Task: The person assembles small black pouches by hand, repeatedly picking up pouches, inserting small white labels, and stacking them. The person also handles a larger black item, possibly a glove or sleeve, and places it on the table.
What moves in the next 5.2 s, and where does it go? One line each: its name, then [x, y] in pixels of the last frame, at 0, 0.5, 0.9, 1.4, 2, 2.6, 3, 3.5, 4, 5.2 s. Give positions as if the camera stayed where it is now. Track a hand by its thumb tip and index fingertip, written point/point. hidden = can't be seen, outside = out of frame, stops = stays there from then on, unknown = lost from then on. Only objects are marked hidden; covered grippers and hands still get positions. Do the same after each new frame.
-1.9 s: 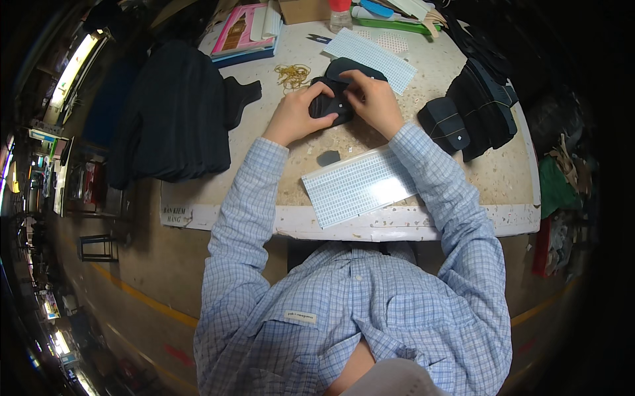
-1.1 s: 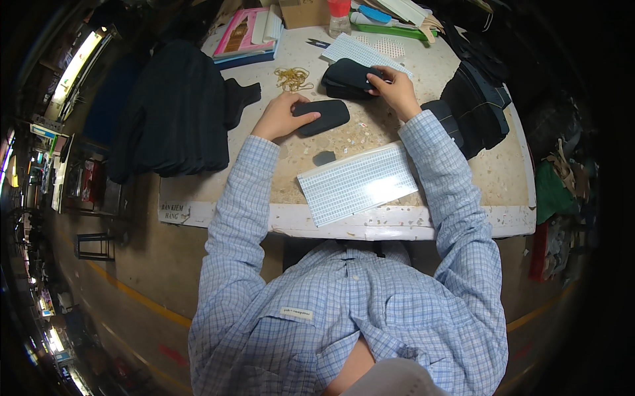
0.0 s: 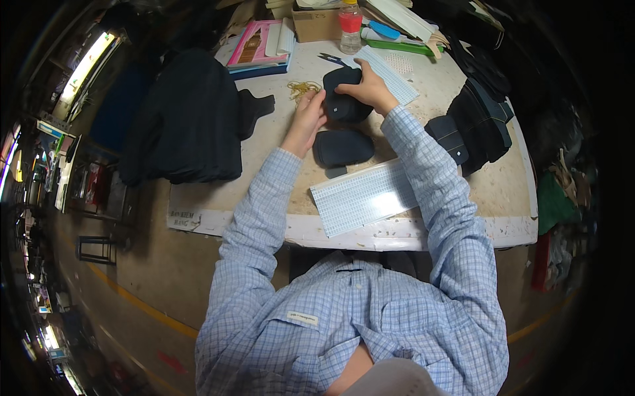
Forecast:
thick stack of black fabric pieces: [346, 95] [304, 91] [312, 96] [307, 90] [317, 106] [312, 109] [293, 117] [294, 114] [298, 105] [321, 113]
yellow rubber band: hidden hidden hidden hidden hidden hidden [315, 94] [334, 82] [330, 112] [315, 119]
left hand: [319, 89]/[325, 89] [272, 83]/[303, 76] [300, 85]/[314, 85] [313, 97]/[294, 74] [321, 120]/[302, 88] [314, 128]/[296, 95] [295, 136]/[273, 110] [297, 133]/[275, 113] [278, 109]/[314, 101] [333, 135]/[314, 108]
right hand: [335, 91]/[355, 63] [294, 85]/[304, 72] [315, 67]/[317, 61] [344, 66]/[341, 64] [329, 79]/[324, 80] [327, 70]/[315, 84] [320, 95]/[319, 94] [326, 70]/[322, 69] [333, 88]/[307, 87] [309, 111]/[316, 66]

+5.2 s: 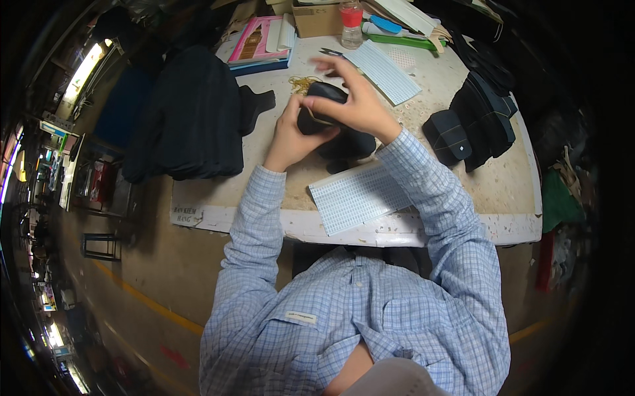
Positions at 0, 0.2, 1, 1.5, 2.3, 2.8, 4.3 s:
thick stack of black fabric pieces: [321, 108] [304, 92] [452, 127] stops
thin stack of black fabric pieces: [348, 145] [348, 145] [344, 141] [344, 131] [329, 124] [331, 127] [339, 102]
thick stack of black fabric pieces: hidden hidden hidden hidden hidden [191, 179] [344, 126]
yellow rubber band: [316, 114] [306, 93] [451, 124] stops
left hand: [334, 130]/[315, 103] [313, 98]/[311, 86] [332, 137]/[320, 124] [343, 134]/[330, 114] [194, 194]/[203, 187] [167, 158]/[187, 158] [303, 120]/[291, 114]
right hand: [309, 105]/[316, 61] [326, 117]/[334, 93] [468, 141]/[465, 139] [413, 143]/[415, 121] [342, 125]/[341, 110] [341, 128]/[340, 114] [340, 93]/[343, 90]

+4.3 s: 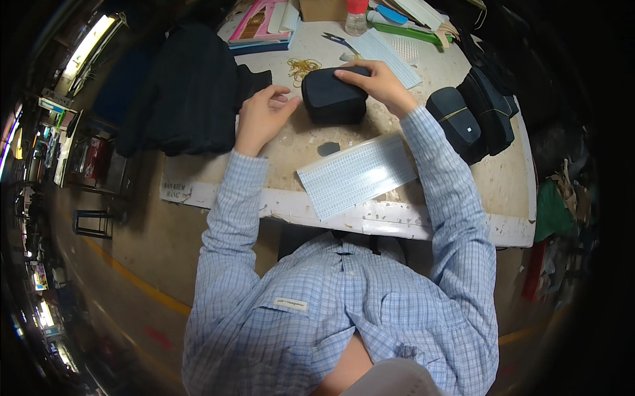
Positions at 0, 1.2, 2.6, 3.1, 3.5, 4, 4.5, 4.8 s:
sheet of small white labels: [357, 175] [339, 167] [340, 175] [336, 179] stops
left hand: [298, 101]/[287, 94] [353, 144]/[351, 139] [352, 150]/[350, 148] [352, 151]/[353, 147] [346, 106]/[342, 83] [341, 109]/[342, 75] [324, 93]/[340, 70] [329, 95]/[338, 82]
right hand: [338, 77]/[341, 74] [375, 139]/[374, 130] [372, 147]/[360, 109] [373, 134]/[373, 92] [359, 89]/[361, 86] [360, 85]/[360, 83] [355, 93]/[354, 91] [371, 76]/[368, 68]

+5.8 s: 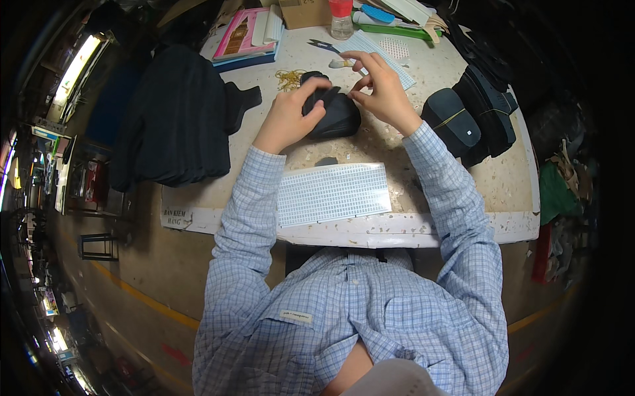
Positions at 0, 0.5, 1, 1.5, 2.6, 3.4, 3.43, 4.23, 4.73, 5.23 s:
thin stack of black fabric pieces: [321, 95] [319, 91] [317, 91] [320, 93] [338, 86] stops
sheet of small white labels: [332, 194] [332, 194] [332, 194] [332, 194] [333, 195] [353, 162] [353, 162] [348, 177] [347, 179] [346, 185]
left hand: [327, 109]/[330, 92] [330, 110]/[328, 93] [329, 109]/[330, 91] [327, 114]/[331, 94] [348, 160]/[340, 150] [345, 149]/[339, 138] [344, 148]/[338, 139] [345, 149]/[343, 148] [347, 151]/[344, 152] [349, 160]/[345, 158]
right hand: [355, 94]/[342, 59] [353, 94]/[339, 55] [353, 103]/[332, 51] [348, 101]/[330, 54] [353, 83]/[355, 71] [377, 128]/[378, 125] [378, 127]/[379, 125] [371, 142]/[364, 128] [366, 148]/[351, 118] [366, 149]/[352, 112]

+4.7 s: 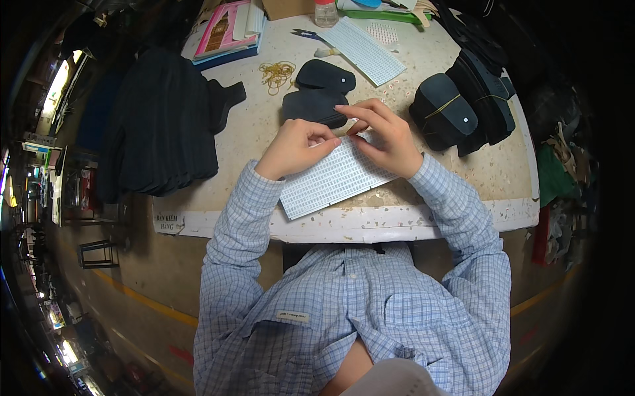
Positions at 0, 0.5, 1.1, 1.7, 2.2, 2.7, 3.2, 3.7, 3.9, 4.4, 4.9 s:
left hand: [337, 143]/[334, 145] [340, 152]/[336, 150] [345, 157]/[343, 153] [339, 165]/[335, 160] [337, 146]/[342, 131] [327, 126]/[320, 90] [323, 121]/[323, 96] [323, 123]/[318, 99] [321, 121]/[319, 100] [319, 117]/[318, 95] [329, 124]/[322, 99]
right hand: [357, 139]/[339, 109] [357, 141]/[339, 103] [355, 146]/[336, 105] [349, 155]/[324, 130] [358, 127]/[346, 91] [337, 104]/[338, 101] [338, 103]/[336, 99] [341, 96]/[334, 83] [347, 87]/[343, 75] [340, 99]/[332, 85] [339, 103]/[322, 72]

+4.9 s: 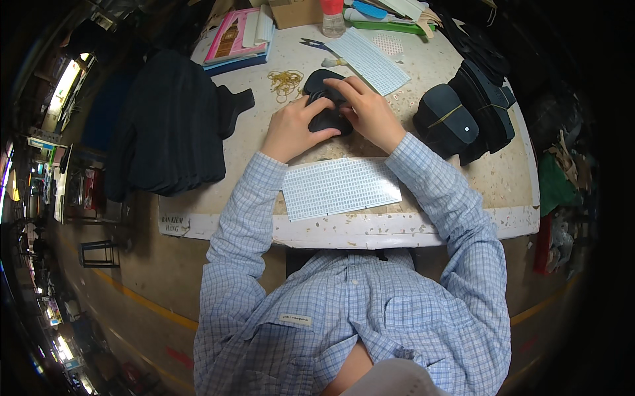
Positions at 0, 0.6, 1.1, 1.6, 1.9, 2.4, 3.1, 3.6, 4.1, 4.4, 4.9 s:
sheet of small white labels: [340, 188] [340, 188] [340, 188] [340, 188] [340, 188] [343, 188] [345, 136] [334, 141] [329, 142] [317, 132] [364, 64]
left hand: [335, 132]/[329, 108] [326, 122]/[328, 107] [334, 133]/[329, 112] [326, 126]/[329, 110] [329, 126]/[325, 84] [339, 164]/[333, 154] [318, 131]/[312, 119] [311, 119]/[310, 118] [312, 121]/[311, 120] [279, 102]/[277, 89] [308, 110]/[309, 99]
right hand: [345, 112]/[329, 82] [352, 109]/[333, 79] [347, 108]/[322, 69] [348, 104]/[330, 71] [341, 96]/[335, 88] [352, 79]/[351, 66] [356, 104]/[356, 100] [347, 107]/[347, 101] [343, 111]/[330, 88] [354, 104]/[348, 91] [370, 59]/[372, 50]

